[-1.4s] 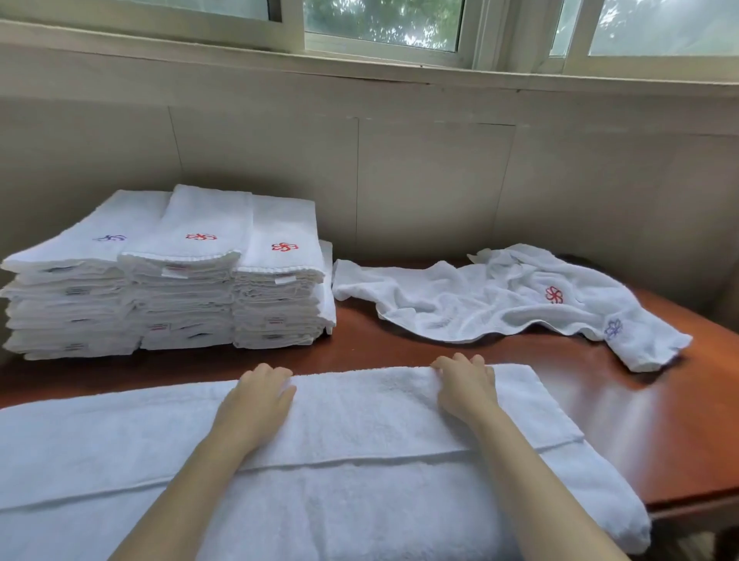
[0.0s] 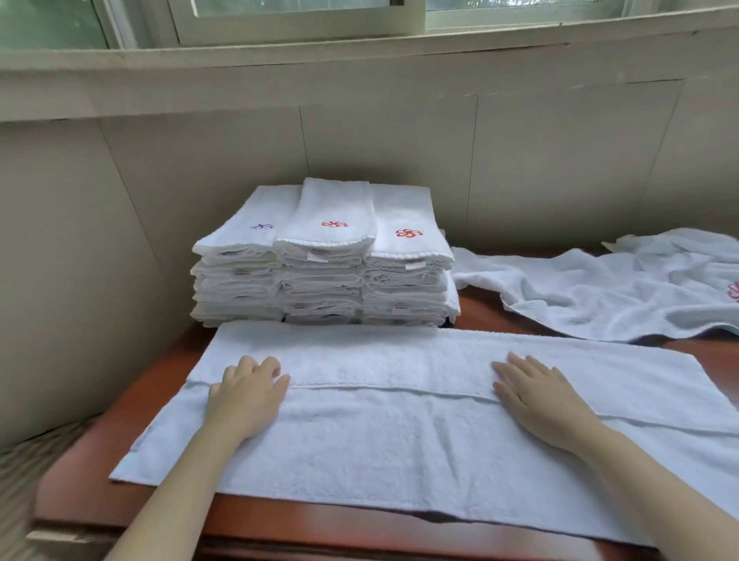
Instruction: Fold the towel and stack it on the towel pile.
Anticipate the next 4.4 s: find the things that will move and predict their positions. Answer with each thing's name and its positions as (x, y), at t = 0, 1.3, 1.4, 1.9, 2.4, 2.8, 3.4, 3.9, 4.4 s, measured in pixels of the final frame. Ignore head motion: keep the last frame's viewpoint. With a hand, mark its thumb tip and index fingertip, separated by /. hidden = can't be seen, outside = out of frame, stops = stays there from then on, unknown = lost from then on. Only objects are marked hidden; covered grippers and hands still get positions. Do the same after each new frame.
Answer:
white towel with red flower: (410, 416) (410, 416) (421, 430) (419, 396) (422, 383) (416, 374) (420, 376) (418, 378) (425, 380)
left hand: (281, 372)/(277, 377) (352, 550)/(371, 469) (344, 513)/(359, 473) (264, 461)/(259, 463) (195, 372)/(192, 388) (185, 375)/(182, 380) (305, 358)/(302, 345) (356, 347)/(352, 333) (342, 341)/(343, 346)
right hand: (496, 382)/(491, 363) outside/(375, 475) outside/(375, 478) (428, 405)/(426, 404) (446, 357)/(443, 363) (423, 332)/(435, 336) (545, 375)/(532, 367) (594, 344)/(600, 335) (577, 351)/(579, 354)

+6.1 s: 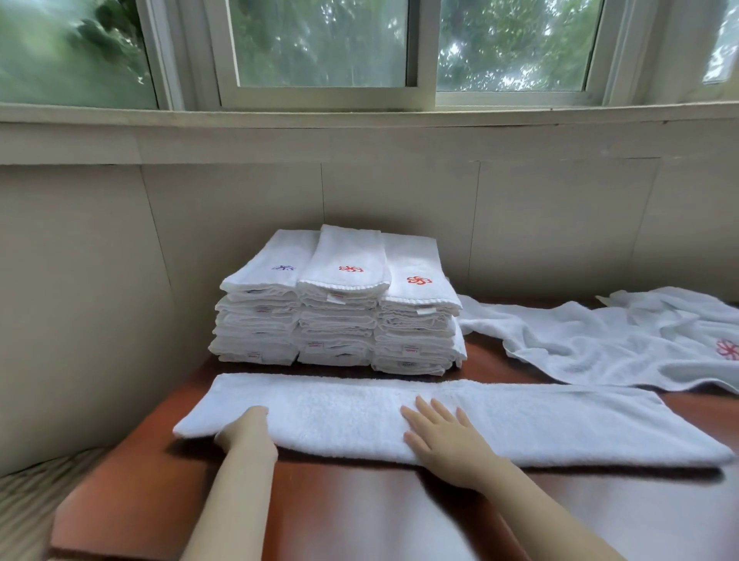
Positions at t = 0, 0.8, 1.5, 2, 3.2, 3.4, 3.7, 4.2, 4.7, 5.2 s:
white towel with red flower: (427, 421) (494, 424) (517, 419) (504, 417) (500, 416) (494, 413) (483, 425) (450, 408) (446, 423) (437, 425)
left hand: (258, 414)/(246, 427) (405, 430)/(434, 409) (394, 415)/(372, 384) (392, 404)/(393, 359) (404, 391)/(408, 391) (385, 386)/(407, 362) (358, 404)/(377, 383) (328, 384)/(343, 371) (309, 418)/(340, 375) (355, 399)/(332, 404)
right hand: (407, 430)/(401, 403) (468, 384)/(463, 396) (565, 389)/(572, 369) (610, 427)/(610, 409) (619, 426)/(616, 412) (624, 412)/(622, 400) (630, 441)/(613, 418) (576, 393)/(564, 368) (573, 431)/(554, 420) (499, 409)/(503, 407)

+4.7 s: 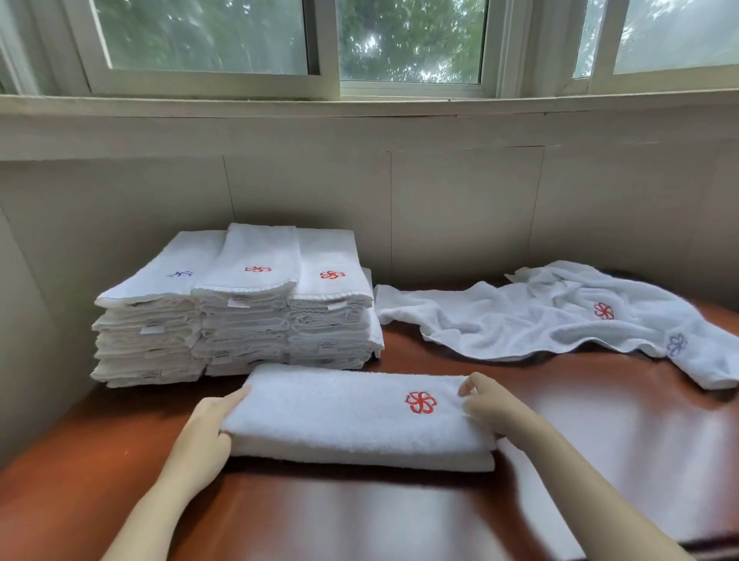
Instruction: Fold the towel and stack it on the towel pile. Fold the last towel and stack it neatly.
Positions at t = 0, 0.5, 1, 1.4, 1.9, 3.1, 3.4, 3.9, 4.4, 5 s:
white towel with red flower: (358, 416) (351, 420) (359, 455) (338, 427) (313, 242) (324, 264) (326, 265) (324, 250) stops
white towel with red flower: (508, 319) (508, 319) (508, 319) (508, 319) (508, 319) (508, 319) (508, 319) (508, 319) (508, 319) (516, 337)
left hand: (211, 437)/(247, 383) (263, 407)/(242, 416) (259, 408)/(255, 404) (264, 335)/(282, 336) (268, 164)/(270, 142) (301, 234)/(304, 229) (308, 243)/(293, 231) (310, 274)/(287, 257) (468, 307)/(465, 290) (468, 377)/(456, 365)
right hand: (475, 404)/(459, 396) (410, 393)/(416, 391) (424, 398)/(438, 415) (381, 433)/(398, 433) (353, 209)/(353, 207) (344, 243)/(347, 227) (340, 251)/(346, 245) (342, 290)/(352, 275) (533, 330)/(528, 320) (523, 364)/(533, 369)

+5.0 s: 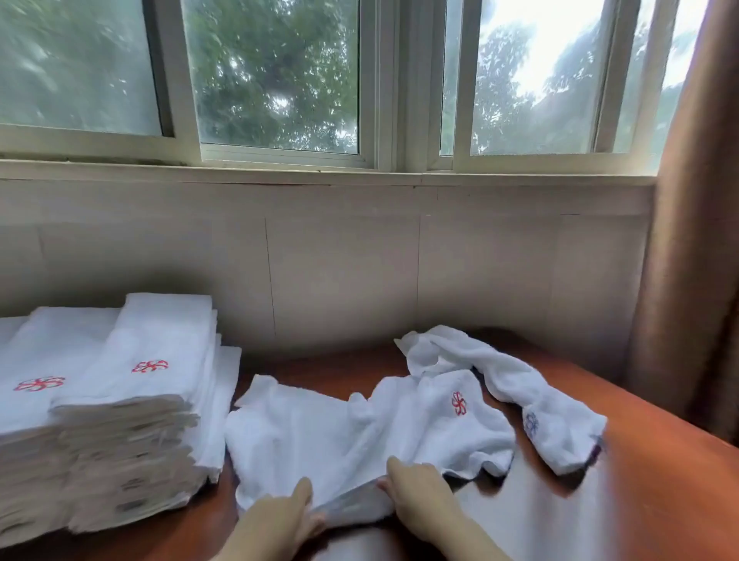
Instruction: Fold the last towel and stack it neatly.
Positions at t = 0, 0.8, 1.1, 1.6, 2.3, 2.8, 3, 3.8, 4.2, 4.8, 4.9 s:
white towel with red flower: (369, 445) outside outside outside outside outside outside outside outside outside outside
left hand: (320, 502)/(309, 485) outside unknown
right hand: (383, 475)/(393, 481) (393, 514)/(385, 515) (322, 359)/(304, 332) (277, 317)/(333, 316) (334, 362)/(338, 362) (278, 504)/(285, 469) (266, 531)/(275, 501) (268, 556)/(281, 514) (277, 549)/(285, 526) (275, 535)/(268, 520) (275, 534)/(269, 520)

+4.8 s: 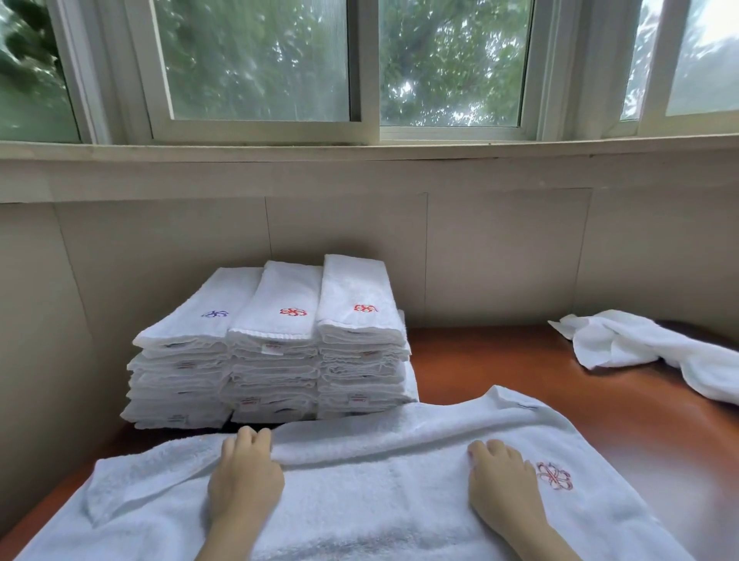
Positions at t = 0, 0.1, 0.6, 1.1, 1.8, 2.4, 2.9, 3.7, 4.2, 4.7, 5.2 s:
white towel with red flower: (364, 492) (364, 490) (367, 489) (361, 491) outside outside (381, 553) outside outside outside (370, 530)
left hand: (262, 455)/(271, 444) (266, 456)/(270, 444) (269, 450)/(259, 462) (201, 464)/(205, 450) (81, 551)/(101, 534) (93, 533)/(127, 508) (236, 482)/(229, 456) (113, 518)/(86, 507) (71, 477)/(65, 497) outside outside/(22, 528)
right hand: (482, 462)/(469, 450) (482, 461)/(471, 451) (480, 459)/(467, 445) (476, 456)/(460, 416) (436, 446)/(421, 442) (493, 499)/(476, 478) (587, 513)/(574, 492) (502, 474)/(482, 467) (383, 501)/(376, 475) outside (446, 477)/(471, 487)

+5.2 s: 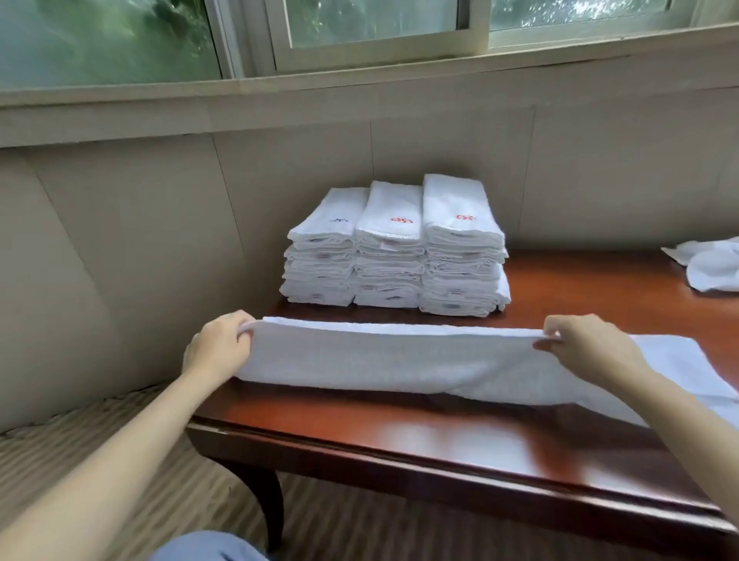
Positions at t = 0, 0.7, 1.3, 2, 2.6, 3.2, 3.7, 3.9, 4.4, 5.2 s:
white towel with red flower: (468, 368) (454, 356) (436, 361) (470, 355) (453, 352) (512, 355) (524, 347) (549, 353) (548, 358) (524, 303)
left hand: (241, 330)/(253, 331) (262, 328)/(246, 340) (414, 326)/(396, 317) (300, 341)/(278, 330) (230, 339)/(205, 355) (471, 332)/(478, 316) (427, 316)/(422, 323) (467, 330)/(441, 325) (488, 337)/(448, 318) (510, 203)/(501, 204)
right hand: (533, 340)/(555, 346) (561, 341)/(553, 335) (678, 350)/(678, 340) (412, 370)/(406, 340) (437, 351)/(434, 332) (542, 295)/(488, 324) (562, 286)/(553, 280) (649, 310)/(656, 315) (691, 348)/(693, 353) (527, 297)/(522, 269)

